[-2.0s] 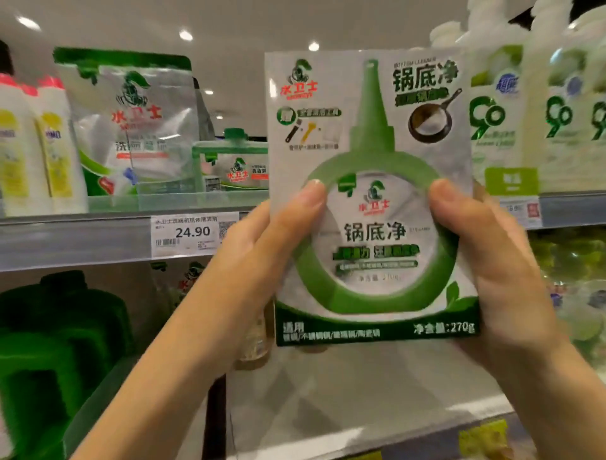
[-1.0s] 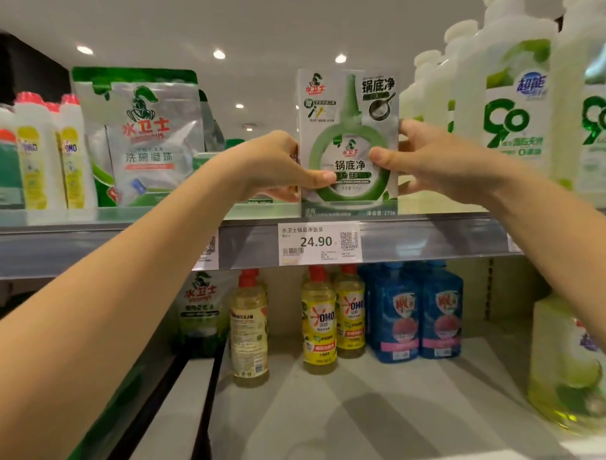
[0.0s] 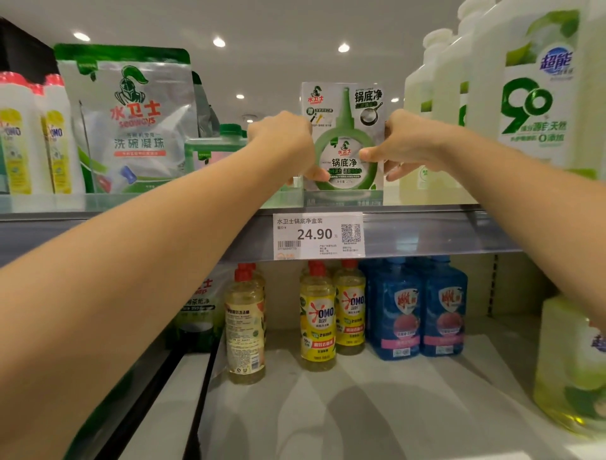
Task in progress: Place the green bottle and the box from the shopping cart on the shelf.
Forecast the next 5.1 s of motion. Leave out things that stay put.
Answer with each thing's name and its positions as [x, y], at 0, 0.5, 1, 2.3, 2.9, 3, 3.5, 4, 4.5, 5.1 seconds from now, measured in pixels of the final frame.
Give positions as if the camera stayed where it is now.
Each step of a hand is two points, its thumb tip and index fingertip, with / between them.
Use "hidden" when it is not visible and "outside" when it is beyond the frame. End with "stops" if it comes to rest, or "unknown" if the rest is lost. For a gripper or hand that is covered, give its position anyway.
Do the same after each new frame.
green and white pot cleaner box: [342, 144] [342, 159] stops
left hand: [333, 171]/[297, 149] [323, 157]/[321, 173] outside unknown
right hand: [355, 157]/[365, 151] [382, 201]/[375, 192] outside unknown

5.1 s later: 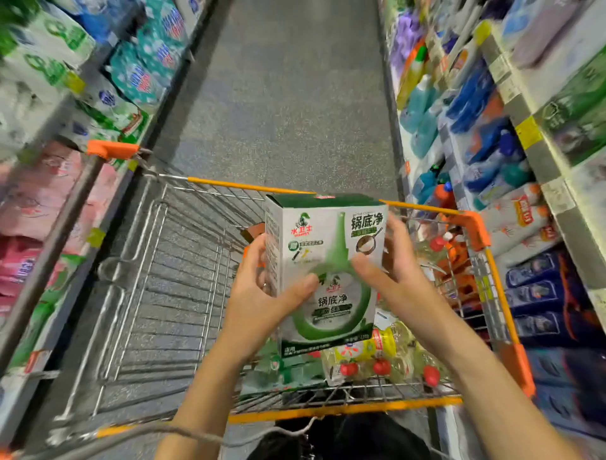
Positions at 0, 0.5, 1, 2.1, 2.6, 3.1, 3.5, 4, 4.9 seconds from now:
green and white pot cleaner box: [327, 273] [334, 287] outside hidden hidden hidden hidden hidden hidden
left hand: [320, 287]/[283, 238] [309, 284]/[304, 252] [529, 453]/[503, 367] unknown
right hand: [347, 255]/[365, 206] [359, 293]/[370, 235] outside unknown

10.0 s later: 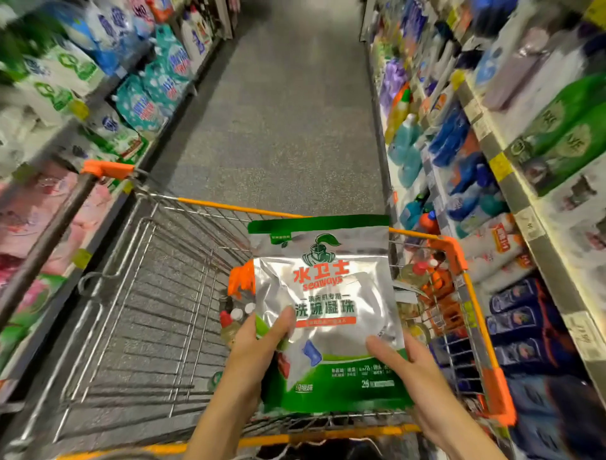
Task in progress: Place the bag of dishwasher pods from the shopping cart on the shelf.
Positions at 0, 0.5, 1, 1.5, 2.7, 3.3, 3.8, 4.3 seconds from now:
silver and green bag of dishwasher pods: [328, 315] [420, 446] hidden hidden hidden hidden hidden hidden
left hand: [293, 314]/[291, 303] outside/[375, 407] unknown
right hand: [360, 340]/[368, 319] outside unknown

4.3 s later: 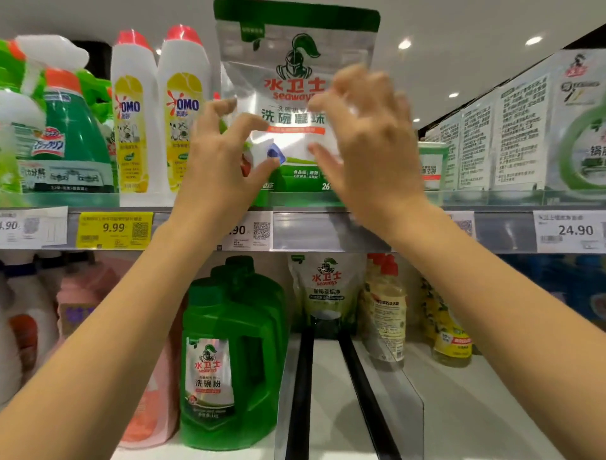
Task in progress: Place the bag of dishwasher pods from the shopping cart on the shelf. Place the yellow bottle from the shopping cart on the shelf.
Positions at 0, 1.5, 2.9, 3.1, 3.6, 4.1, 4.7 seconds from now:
silver and green bag of dishwasher pods: [294, 104] [314, 132] hidden hidden hidden hidden hidden
left hand: [276, 158]/[266, 126] [289, 204]/[290, 186] unknown
right hand: [310, 139]/[322, 106] [311, 199]/[307, 199] unknown

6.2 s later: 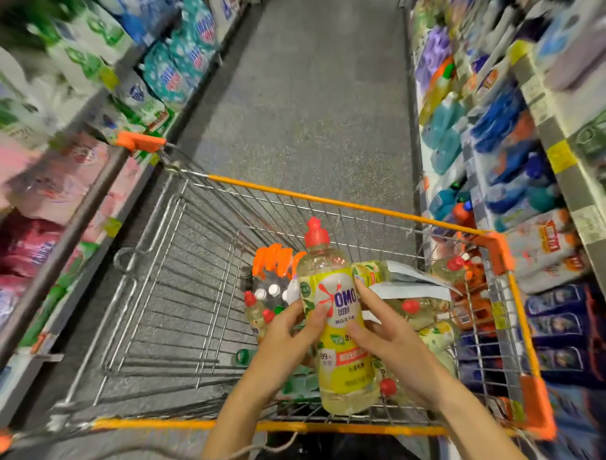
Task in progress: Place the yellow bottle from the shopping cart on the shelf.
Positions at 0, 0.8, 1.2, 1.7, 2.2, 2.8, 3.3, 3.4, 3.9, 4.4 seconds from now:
yellow OMO dish soap bottle with red cap: [336, 322] outside hidden hidden hidden hidden hidden hidden hidden hidden
left hand: [329, 302]/[335, 303] outside unknown
right hand: [347, 326]/[351, 274] outside unknown

